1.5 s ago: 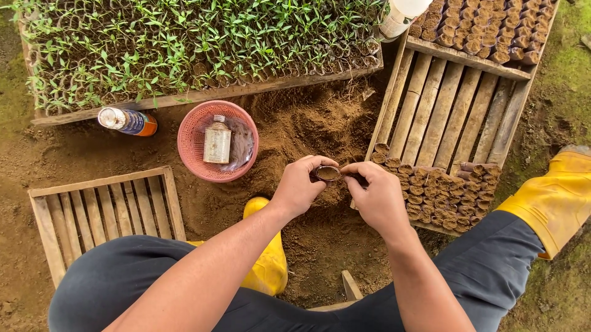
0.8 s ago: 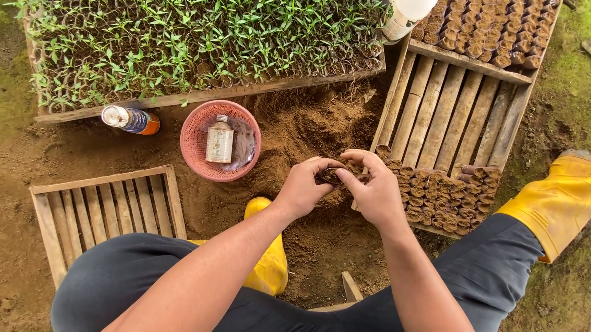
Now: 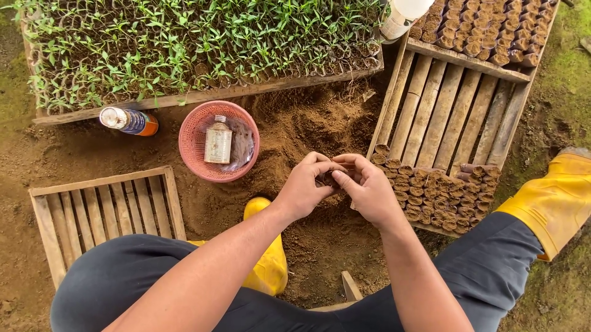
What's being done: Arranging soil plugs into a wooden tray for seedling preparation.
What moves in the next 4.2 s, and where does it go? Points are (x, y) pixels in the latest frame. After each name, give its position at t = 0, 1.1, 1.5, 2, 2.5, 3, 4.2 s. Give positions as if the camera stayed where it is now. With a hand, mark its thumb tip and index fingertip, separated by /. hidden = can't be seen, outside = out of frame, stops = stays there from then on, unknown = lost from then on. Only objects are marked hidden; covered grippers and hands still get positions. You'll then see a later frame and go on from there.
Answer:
right hand: (336, 171)/(335, 158) (332, 178)/(337, 155) (349, 168)/(338, 157) (347, 174)/(345, 172) (345, 172)/(343, 174) (348, 166)/(344, 172) (337, 173)/(344, 165)

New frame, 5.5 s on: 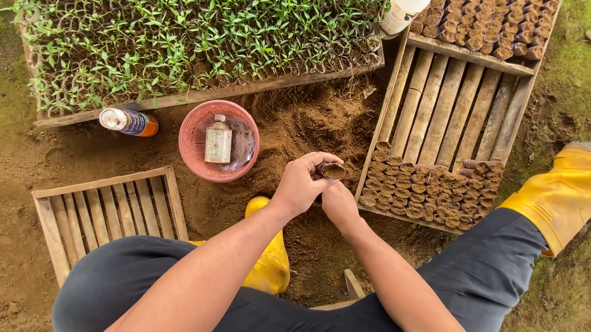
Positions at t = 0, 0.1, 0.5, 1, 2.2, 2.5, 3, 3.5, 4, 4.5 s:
soil-filled plastic sleeve: (331, 171) (331, 170) (325, 169) (328, 171) (330, 180) (331, 181) (333, 180) (335, 179) (338, 180) (389, 184)
left hand: (337, 180)/(342, 161) (333, 179)/(341, 160) (327, 178)/(334, 159) (329, 182)/(338, 161) (344, 192)/(349, 170) (341, 190)/(347, 175) (345, 191)/(349, 178) (340, 186)/(341, 175) (340, 184)/(346, 172) (386, 193)/(390, 171)
right hand: (326, 191)/(329, 192) (328, 189)/(332, 194) (349, 179)/(340, 173) (337, 167)/(341, 154) (328, 176)/(335, 157) (333, 175)/(335, 162) (330, 179)/(333, 157) (345, 171)/(342, 160) (353, 182)/(351, 177) (406, 186)/(402, 185)

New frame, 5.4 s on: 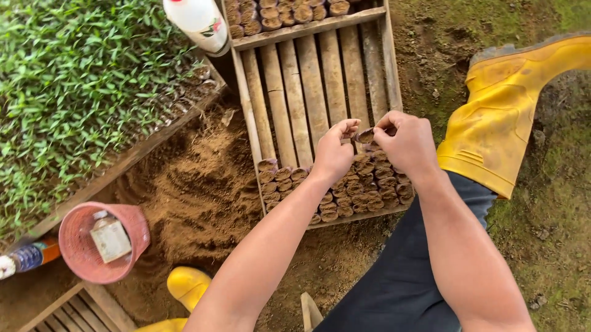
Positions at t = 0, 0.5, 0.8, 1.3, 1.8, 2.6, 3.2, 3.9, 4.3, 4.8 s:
soil-filled plastic sleeve: (367, 137) (387, 117) stops
left hand: (344, 147)/(359, 123) (370, 125)/(380, 100) (372, 128)/(385, 104) (376, 126)/(390, 103) (376, 130)/(394, 105) (371, 135)/(396, 103) (369, 127)/(376, 103) (370, 120)/(377, 106) (311, 132)/(306, 135) (113, 259)/(116, 249)
right hand: (377, 129)/(376, 129) (400, 110)/(399, 110) (398, 111)/(395, 111) (401, 113)/(397, 109) (399, 113)/(398, 108) (397, 116)/(402, 111) (395, 115)/(395, 111) (396, 105)/(395, 105) (343, 122)/(340, 128) (130, 218)/(130, 224)

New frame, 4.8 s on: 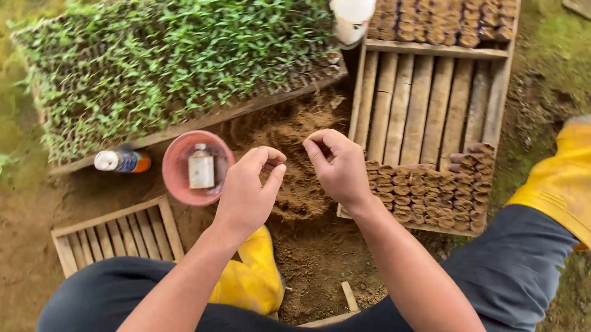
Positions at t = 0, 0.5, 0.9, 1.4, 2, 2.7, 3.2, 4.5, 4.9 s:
small clear plastic sleeve: hidden hidden hidden (231, 177) (247, 181) (278, 189) (285, 184) (289, 188) (291, 186)
left hand: (281, 167)/(285, 161) (199, 164)/(199, 158) (208, 183)/(213, 182) (216, 184)/(222, 186) (218, 171)/(226, 174) (268, 188)/(272, 190) (271, 187)/(270, 192) (281, 187)/(281, 189) (283, 185)/(284, 188)
right hand: (307, 140)/(303, 145) (223, 163)/(221, 163) (219, 171)/(217, 168) (219, 172)/(217, 171) (225, 178)/(216, 156) (275, 198)/(275, 182) (281, 194)/(281, 186) (281, 192)/(279, 190) (286, 190)/(281, 186)

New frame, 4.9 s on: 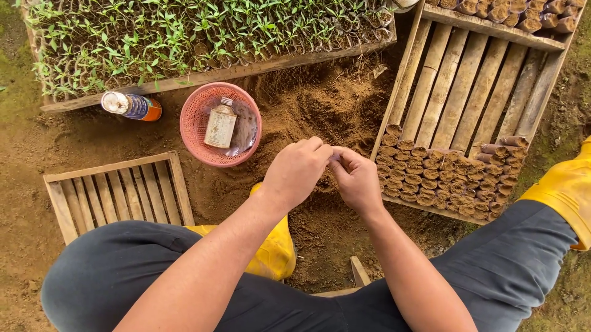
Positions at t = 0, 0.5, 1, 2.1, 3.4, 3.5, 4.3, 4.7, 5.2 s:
small clear plastic sleeve: (334, 157) (326, 146) (314, 139) (322, 166) (321, 162) (320, 165) (321, 162) (329, 167) (336, 165)
left hand: (327, 155)/(326, 158) (317, 147)/(318, 149) (310, 161)/(315, 144) (312, 181)/(317, 173) (309, 180)/(315, 174) (309, 180)/(318, 173) (312, 182)/(318, 173) (323, 181)/(325, 170) (329, 176)/(330, 170)
right hand: (328, 160)/(323, 155) (326, 161)/(321, 155) (320, 169)/(318, 165) (336, 175)/(317, 157) (333, 163)/(321, 154) (329, 173)/(324, 161) (333, 163)/(323, 155) (334, 167)/(320, 146) (340, 164)/(323, 147)

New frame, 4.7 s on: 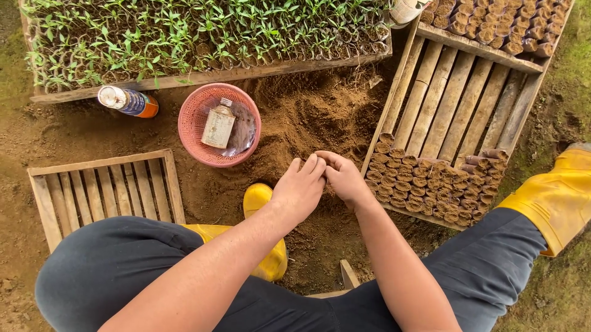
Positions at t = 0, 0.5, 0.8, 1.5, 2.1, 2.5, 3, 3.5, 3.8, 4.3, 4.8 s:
left hand: (318, 184)/(320, 173) (325, 179)/(325, 173) (320, 174)/(318, 173) (306, 178)/(318, 167) (310, 180)/(319, 172) (321, 186)/(323, 178) (318, 141)/(309, 142) (298, 135)/(332, 151) (300, 136)/(334, 156) (303, 136)/(338, 157) (309, 138)/(338, 170)
right hand: (329, 171)/(316, 150) (335, 168)/(319, 151) (335, 170)/(321, 150) (323, 179)/(319, 174) (332, 170)/(320, 156) (331, 168)/(321, 151) (329, 167)/(318, 149) (322, 165)/(320, 161) (327, 167)/(329, 161) (327, 174)/(331, 169) (321, 181)/(324, 168)

